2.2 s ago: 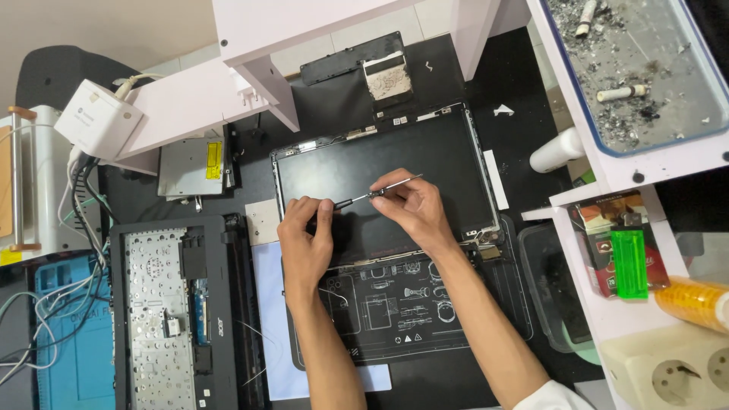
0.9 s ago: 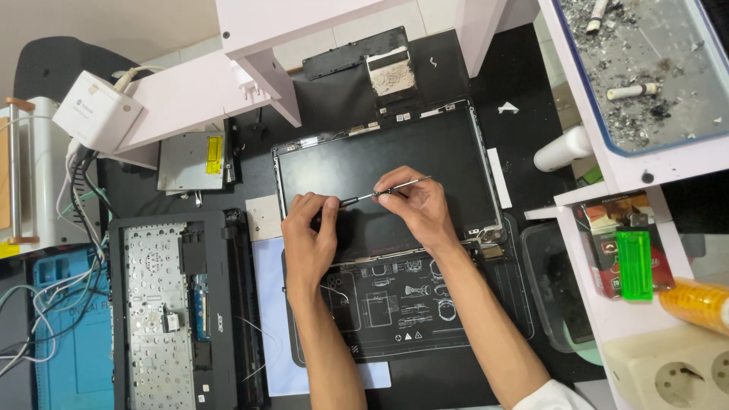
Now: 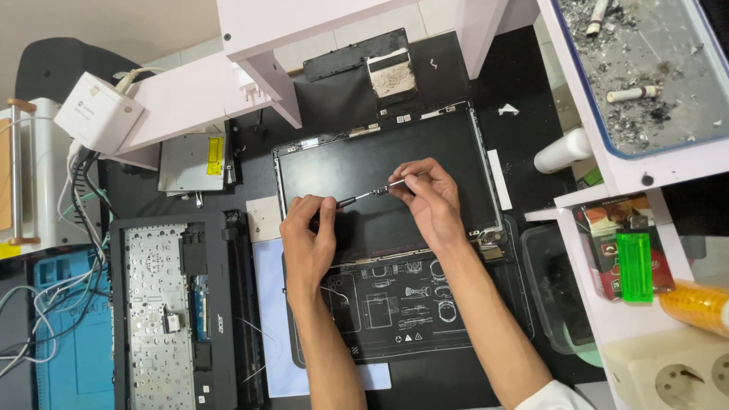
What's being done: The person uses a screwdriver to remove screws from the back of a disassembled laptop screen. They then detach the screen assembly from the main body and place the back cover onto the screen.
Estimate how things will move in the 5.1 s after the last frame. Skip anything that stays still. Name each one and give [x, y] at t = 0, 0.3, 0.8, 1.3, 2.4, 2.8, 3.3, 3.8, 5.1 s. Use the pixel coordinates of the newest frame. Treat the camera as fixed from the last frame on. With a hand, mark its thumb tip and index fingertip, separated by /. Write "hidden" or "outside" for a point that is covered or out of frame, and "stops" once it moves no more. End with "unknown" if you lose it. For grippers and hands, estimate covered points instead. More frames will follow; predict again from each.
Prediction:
black-handled screwdriver: [360, 197] [358, 197] [358, 194] [360, 187] [356, 189] [356, 188] [355, 189] [355, 188] [348, 188]
left hand: [332, 198]/[335, 209] [331, 198]/[334, 209] [330, 196]/[332, 208] [333, 190]/[333, 200] [333, 196]/[329, 200] stops
right hand: [411, 180]/[411, 177] [434, 169]/[436, 163] [427, 170]/[432, 165] [421, 166]/[423, 156] [417, 167]/[420, 154] [415, 168]/[418, 155] [414, 167]/[416, 154] [412, 171]/[413, 154] [411, 178]/[437, 135]

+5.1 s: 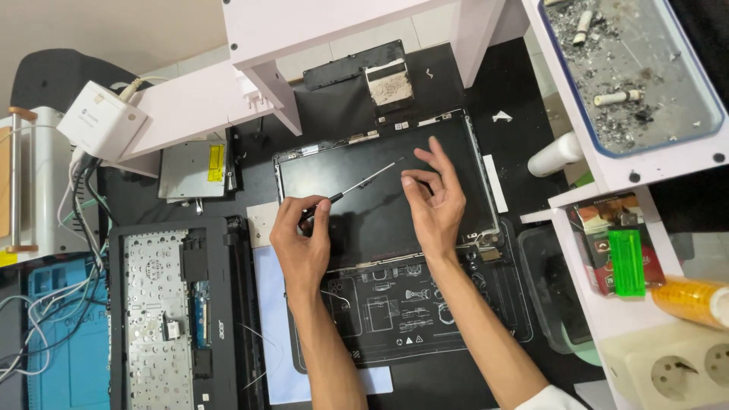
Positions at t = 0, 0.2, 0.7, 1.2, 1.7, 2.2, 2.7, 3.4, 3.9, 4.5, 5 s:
black-handled screwdriver: [345, 191] [337, 182] [340, 178] [419, 202] [476, 225] [485, 224] [513, 240] hidden hidden hidden hidden
left hand: [326, 200]/[323, 199] [320, 198]/[319, 197] [317, 199]/[311, 195] [399, 196]/[384, 192] [497, 228]/[480, 218] [507, 229]/[486, 223] [526, 251]/[511, 241] [550, 266]/[532, 252] [526, 287]/[548, 254] [491, 264]/[512, 232] [493, 275]/[528, 227]
right hand: [407, 182]/[431, 141] [410, 185]/[426, 151] [478, 273]/[484, 253] [490, 280]/[493, 272] stops

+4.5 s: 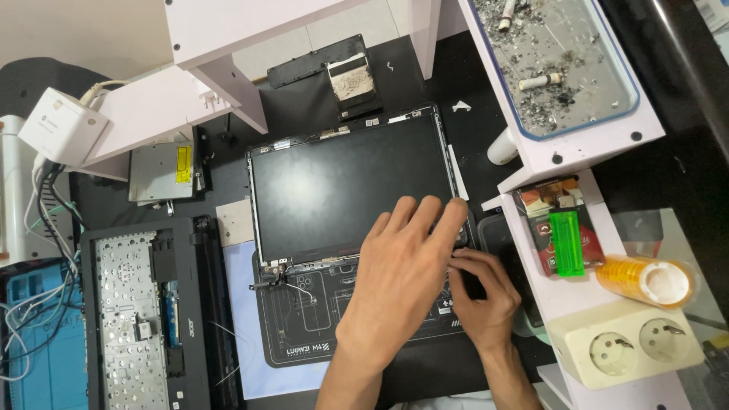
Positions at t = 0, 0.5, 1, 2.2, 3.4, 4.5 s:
left hand: [433, 245]/[449, 213] [435, 256]/[463, 207] [454, 268]/[484, 215] [451, 262]/[472, 203] [461, 265]/[480, 206] [402, 264]/[407, 247]

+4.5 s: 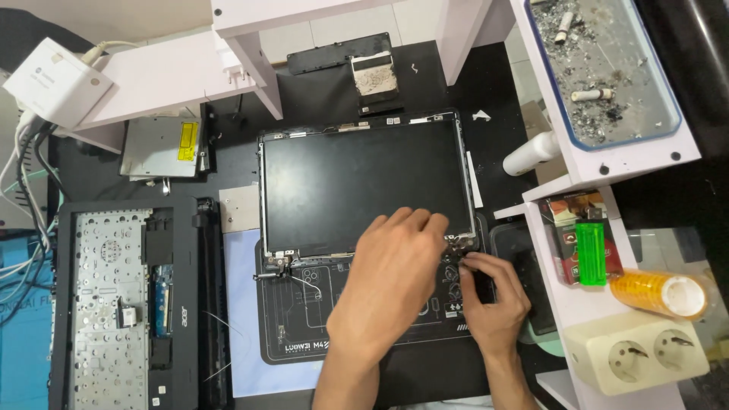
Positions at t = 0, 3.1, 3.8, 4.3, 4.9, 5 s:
black Acer screen bezel: [125, 313] [125, 313] [125, 313] [66, 328] [43, 375] [41, 385]
right hand: [465, 268]/[470, 258] [457, 266]/[457, 252] [457, 266]/[457, 251] [451, 272]/[463, 249] [214, 336]/[220, 292] [202, 333]/[213, 289]

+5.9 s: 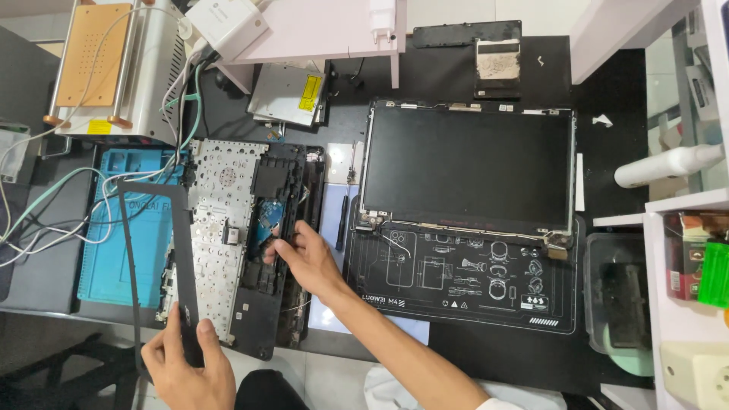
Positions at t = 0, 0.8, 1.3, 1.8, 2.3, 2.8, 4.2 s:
black Acer screen bezel: [160, 279] [155, 277] [80, 305] [196, 277] [195, 266] stops
laptop palmrest with metal keyboard plate: [231, 239] [239, 250] [301, 251] [402, 256] [416, 251] [429, 257] [421, 350]
left hand: [207, 323]/[176, 310] [221, 311]/[183, 297] [159, 344]/[124, 340] [245, 292]/[220, 275] [262, 299]/[283, 281] [288, 300]/[305, 288] [278, 307]/[299, 307]
right hand: [278, 243]/[277, 237] [306, 254]/[293, 251] [388, 272]/[374, 265] [485, 293]/[470, 282] [503, 298]/[490, 284] [515, 302]/[500, 285] [544, 311]/[518, 296]

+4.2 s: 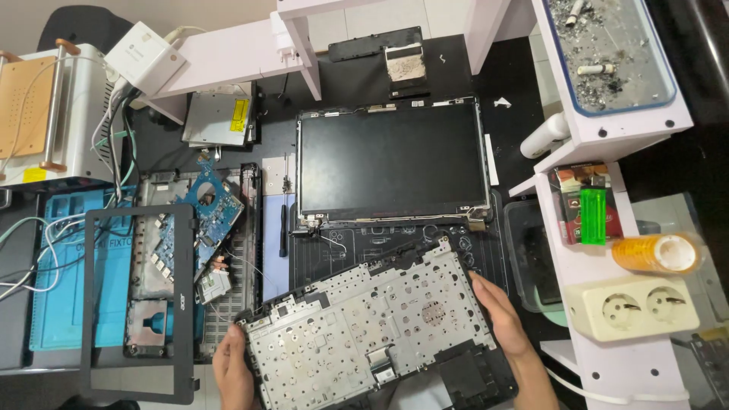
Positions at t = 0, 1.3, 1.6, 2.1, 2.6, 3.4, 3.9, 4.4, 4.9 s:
laptop screen assembly: [390, 163] [386, 166] [392, 155] [379, 132] [418, 77] [418, 87] [412, 110] [396, 136] [377, 229]
laptop palmrest with metal keyboard plate: [374, 342] [361, 341] [365, 331] [367, 336] [390, 305] [395, 258] stops
left hand: [233, 328]/[256, 325] [225, 339]/[238, 336] [230, 332]/[244, 326] [232, 336]/[245, 328] [258, 279]/[277, 282] [293, 203]/[294, 213] [306, 214]/[293, 201] [221, 251]/[208, 231] [175, 277]/[184, 259]
right hand: [478, 284]/[456, 275] [450, 120]/[486, 108] [472, 98]/[494, 95] [497, 59]/[491, 71] [725, 64]/[672, 120] outside outside/[694, 192] [698, 189]/[668, 215] [636, 173]/[618, 167]

